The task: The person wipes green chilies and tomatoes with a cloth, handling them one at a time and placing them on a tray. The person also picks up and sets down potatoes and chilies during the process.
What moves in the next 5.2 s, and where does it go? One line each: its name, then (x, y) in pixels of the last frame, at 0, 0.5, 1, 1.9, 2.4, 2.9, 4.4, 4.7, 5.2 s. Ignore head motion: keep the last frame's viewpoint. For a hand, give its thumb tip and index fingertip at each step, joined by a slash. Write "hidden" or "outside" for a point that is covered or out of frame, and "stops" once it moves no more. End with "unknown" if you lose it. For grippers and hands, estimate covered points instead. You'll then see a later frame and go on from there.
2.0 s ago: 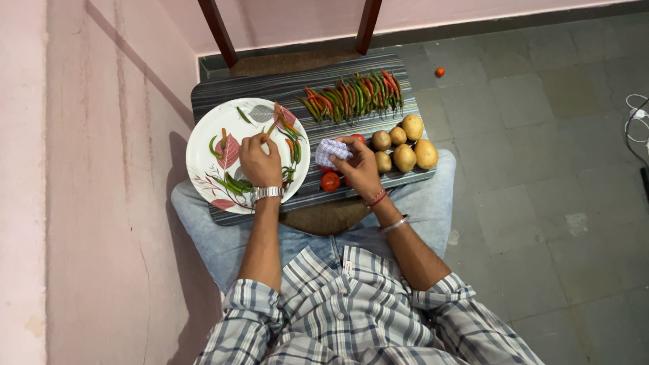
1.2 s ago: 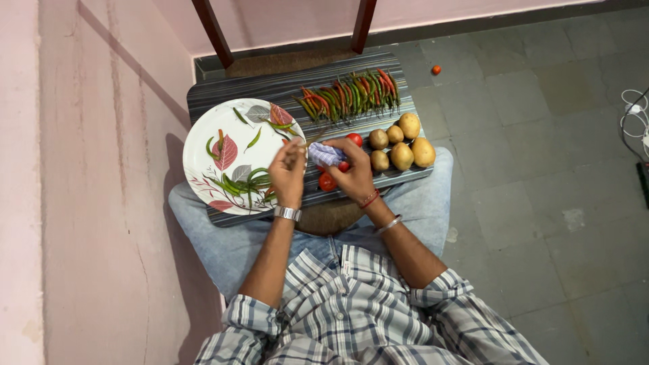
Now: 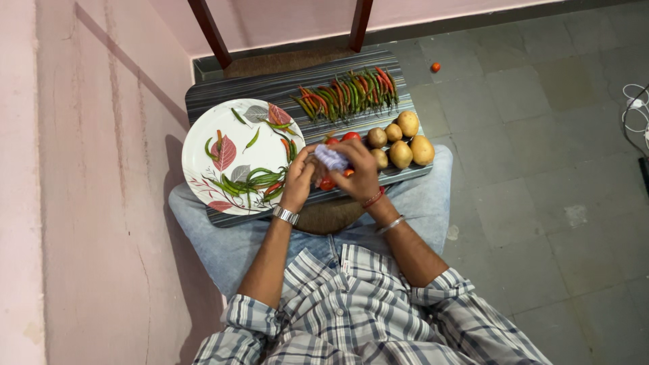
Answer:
purple-white checked cloth: (331, 158) (341, 148) (342, 147) (331, 165) (359, 142) (370, 139) (360, 180) (359, 183) (355, 187)
brownish green-orange chili: (322, 146) (321, 154) (323, 155) (320, 150) (303, 153) (305, 98) (299, 95) stops
left hand: (314, 161)/(322, 147) (318, 163)/(323, 144) (318, 162)/(327, 153) (313, 162)/(320, 146) (314, 151)/(311, 147) (320, 104)/(316, 103) (234, 260)/(234, 248) (239, 258)/(237, 245) (267, 185)/(265, 177)
right hand: (331, 168)/(331, 146) (342, 158)/(343, 137) (342, 156)/(343, 135) (329, 173)/(328, 153) (357, 147)/(361, 130) (366, 142)/(372, 128) (353, 183)/(360, 168) (354, 187)/(360, 173) (350, 192)/(356, 177)

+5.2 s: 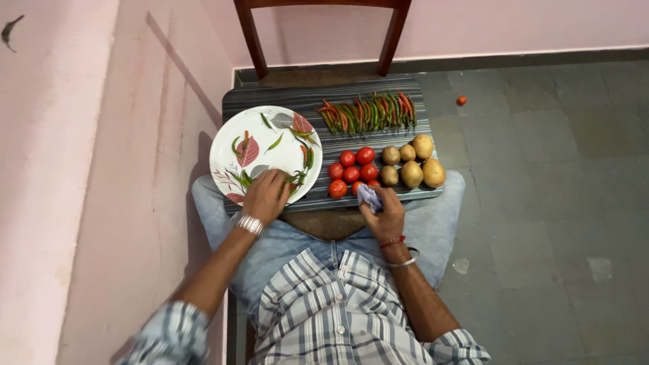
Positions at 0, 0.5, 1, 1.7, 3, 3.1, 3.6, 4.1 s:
purple-white checked cloth: (368, 198) (368, 198) (365, 193) (369, 165) (345, 176) (344, 179) (345, 176) (343, 170)
small olive-green chili: (301, 134) (308, 134) (315, 135) (353, 164) (345, 157) (345, 160) (345, 158) hidden
left hand: (287, 186)/(286, 179) (305, 139)/(304, 132) (311, 140)/(312, 131) (348, 171)/(358, 161) (340, 172)/(349, 162) (339, 172)/(349, 161) (341, 175)/(347, 160) (335, 172)/(346, 163)
right hand: (363, 202)/(371, 188) (363, 202)/(371, 188) (363, 198)/(370, 182) (369, 173)/(373, 154) (351, 184)/(348, 164) (350, 188)/(345, 169) (352, 185)/(346, 165) (349, 178)/(344, 158)

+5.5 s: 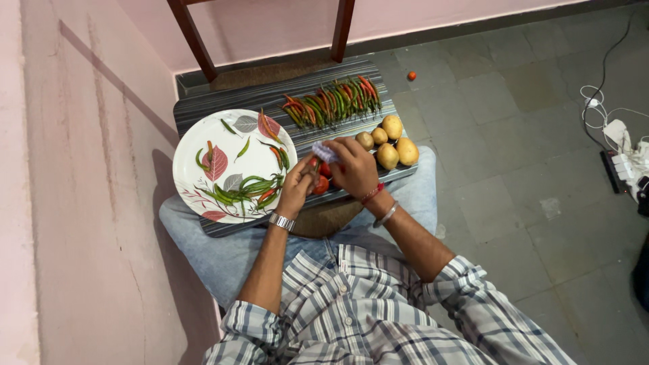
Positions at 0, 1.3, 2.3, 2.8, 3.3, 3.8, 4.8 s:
purple-white checked cloth: (324, 152) (308, 156) (321, 165) (310, 161) (330, 167) (331, 166) (324, 171)
small olive-green chili: (314, 165) hidden (336, 83) hidden hidden hidden hidden
curved green chili: (251, 179) (251, 179) (251, 179) (251, 179) (252, 177) (253, 174) (284, 171)
left hand: (311, 173)/(315, 154) (314, 168)/(306, 153) (316, 170)/(312, 161) (307, 165)/(304, 156) (260, 165)/(251, 155) (257, 177)/(255, 169) (294, 165)/(289, 163)
right hand: (333, 161)/(325, 142) (314, 162)/(310, 149) (335, 85)/(342, 80) (306, 170)/(299, 151) (330, 170)/(328, 155) (330, 169)/(328, 154) (322, 175)/(322, 158)

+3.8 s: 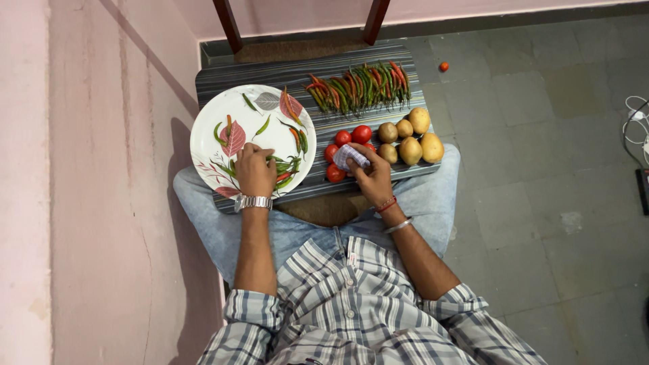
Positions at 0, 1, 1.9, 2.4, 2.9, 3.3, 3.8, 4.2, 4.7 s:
purple-white checked cloth: (350, 157) (342, 162) (341, 168) (338, 156) (343, 150) (335, 162) (331, 168) stops
curved green chili: (272, 158) (303, 158) (320, 162) (326, 159) (328, 157) (329, 154) (333, 149) (324, 151) (327, 152)
left hand: (273, 161)/(272, 152) (313, 153)/(308, 150) (326, 163)/(328, 157) (325, 166)/(332, 155) (324, 169)/(331, 152) (327, 166)/(333, 156) (323, 163)/(330, 144) stops
right hand: (348, 161)/(348, 145) (341, 166)/(342, 149) (342, 173)/(336, 156) (345, 163)/(336, 145) (345, 159)/(339, 140) (341, 169)/(331, 151) (340, 175)/(327, 156) (343, 169)/(328, 152) (339, 173)/(327, 154)

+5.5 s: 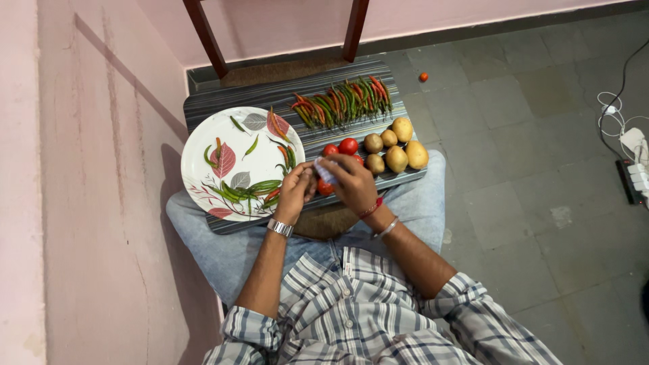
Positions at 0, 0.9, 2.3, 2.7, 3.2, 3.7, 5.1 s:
purple-white checked cloth: (326, 170) (328, 168) (326, 149) (329, 139) (336, 145) (363, 146) (370, 149)
curved green chili: (313, 170) (318, 176) (354, 96) hidden hidden hidden hidden
left hand: (309, 170)/(320, 165) (313, 171)/(317, 165) (336, 171)/(339, 163) (337, 171)/(339, 163) (342, 171)/(356, 161) (258, 139)/(267, 127) (351, 156)/(354, 144)
right hand: (332, 175)/(320, 158) (321, 170)/(331, 158) (343, 94)/(352, 92) (353, 133)/(333, 136) (354, 153)/(343, 143) (375, 146)/(368, 134) (368, 158)/(363, 130)

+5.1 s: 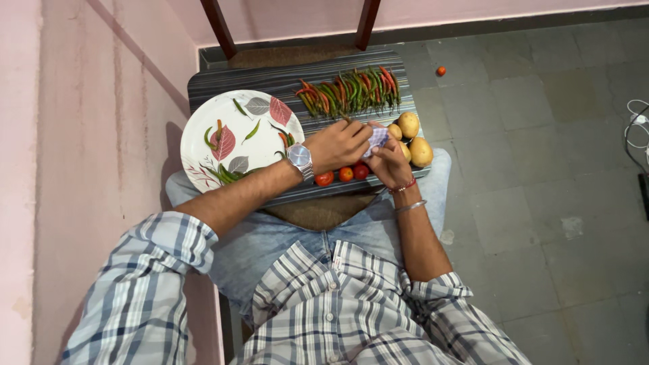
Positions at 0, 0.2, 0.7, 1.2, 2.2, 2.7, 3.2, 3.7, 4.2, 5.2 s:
purple-white checked cloth: (376, 140) (379, 139) (381, 140) (361, 139) (355, 134) (350, 140) (339, 148) (336, 152) (348, 141) (354, 137)
long orange-green chili: hidden hidden (369, 121) (361, 121) (336, 141) (338, 128) (336, 133) (338, 137) (330, 143) (331, 143)
left hand: (356, 146)/(360, 133) (358, 145)/(361, 134) (360, 148)/(369, 134) (340, 145)/(345, 127) (331, 149)/(338, 136) (328, 152)/(336, 136) (324, 148)/(333, 132) (321, 147)/(334, 137) (325, 149)/(335, 135) (328, 152)/(335, 135)
right hand: (374, 149)/(371, 120) (378, 150)/(374, 126) (381, 148)/(379, 126) (358, 144)/(366, 127) (356, 146)/(353, 130) (351, 153)/(346, 137) (343, 160)/(336, 145) (342, 163)/(331, 149) (353, 153)/(344, 137) (356, 149)/(351, 134)

